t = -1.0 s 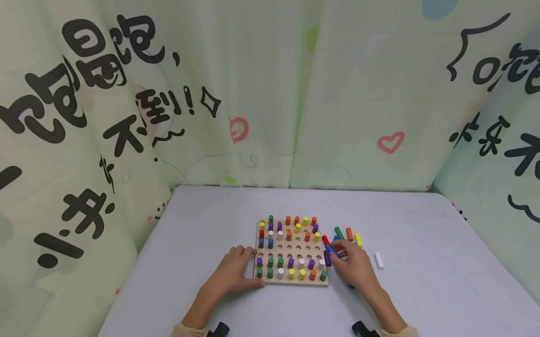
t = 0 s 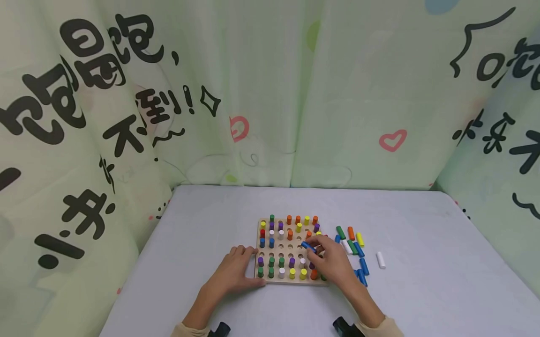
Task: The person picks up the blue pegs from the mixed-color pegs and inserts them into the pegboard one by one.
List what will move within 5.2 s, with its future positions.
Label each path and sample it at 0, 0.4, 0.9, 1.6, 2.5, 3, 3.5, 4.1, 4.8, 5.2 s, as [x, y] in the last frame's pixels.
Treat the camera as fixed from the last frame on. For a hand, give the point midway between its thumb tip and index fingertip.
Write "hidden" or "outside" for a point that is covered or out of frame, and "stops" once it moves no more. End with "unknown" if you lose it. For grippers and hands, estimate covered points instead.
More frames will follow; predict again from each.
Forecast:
blue peg: [308, 247] [302, 248] [296, 248] [289, 247] [285, 245] [285, 244] stops
right hand: [313, 245] [306, 247] [301, 247] [294, 245] [290, 244] [290, 241] [288, 238] [294, 239] [309, 237] [317, 235]

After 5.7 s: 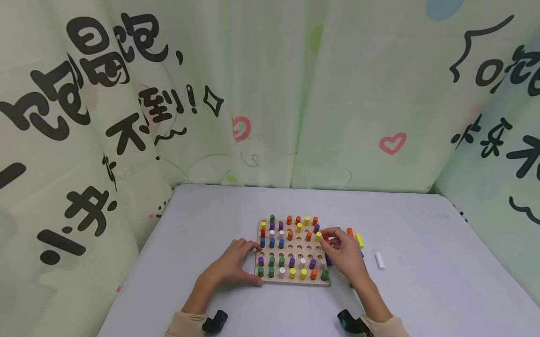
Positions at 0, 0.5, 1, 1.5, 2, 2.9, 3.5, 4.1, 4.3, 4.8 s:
blue peg: [337, 241] [337, 241] [337, 241] [337, 241] [335, 240] [335, 242] [333, 240] [327, 245] [323, 247] [318, 246]
right hand: [326, 236] [333, 239] [338, 240] [340, 241] [341, 241] [342, 241] [341, 241] [335, 246] [331, 247] [326, 247]

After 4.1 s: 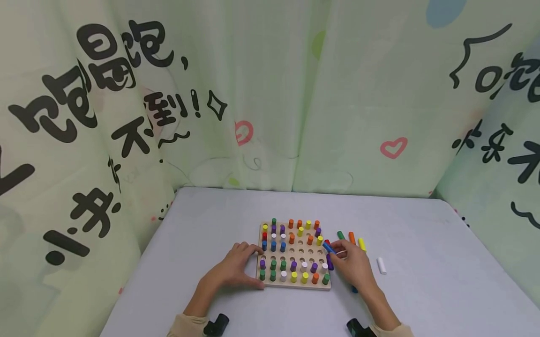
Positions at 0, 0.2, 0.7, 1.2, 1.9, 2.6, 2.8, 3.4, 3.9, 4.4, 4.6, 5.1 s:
blue peg: [329, 248] [325, 250] [320, 249] [313, 249] [305, 248] [297, 248] [296, 247] [288, 253] [289, 252] stops
right hand: [336, 249] [333, 251] [328, 250] [320, 250] [313, 248] [306, 244] [304, 242] [300, 246] [294, 249] stops

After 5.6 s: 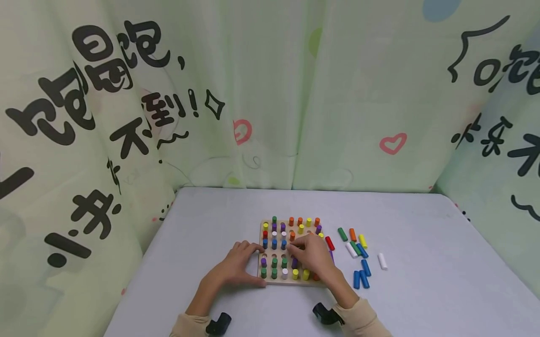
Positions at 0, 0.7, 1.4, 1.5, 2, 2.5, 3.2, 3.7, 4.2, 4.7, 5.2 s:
right hand: [294, 246] [300, 239] [315, 238] [317, 238] [333, 239] [350, 242] [365, 248] stops

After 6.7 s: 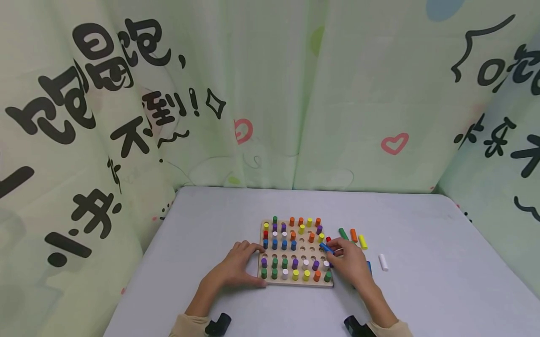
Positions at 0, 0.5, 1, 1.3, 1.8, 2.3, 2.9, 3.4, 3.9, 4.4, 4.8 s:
blue peg: [327, 249] [320, 246] [309, 249] [307, 249] [307, 247] stops
right hand: [333, 249] [327, 246] [319, 246] [315, 246] [314, 243] [312, 242] [315, 247] [328, 253] [340, 257] [351, 263] [361, 268]

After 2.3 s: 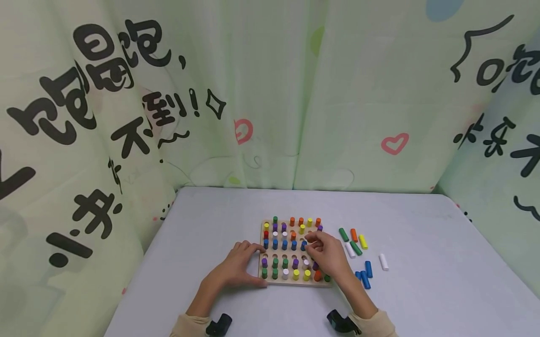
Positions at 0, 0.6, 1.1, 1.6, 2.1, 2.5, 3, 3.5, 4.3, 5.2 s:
blue peg: [365, 280] [365, 280] hidden hidden hidden hidden [363, 277] [363, 278] [361, 271] [338, 260]
right hand: [312, 242] [315, 247] [328, 253] [340, 257] [351, 263] [361, 267] [369, 277] [371, 278] [367, 272] [345, 259]

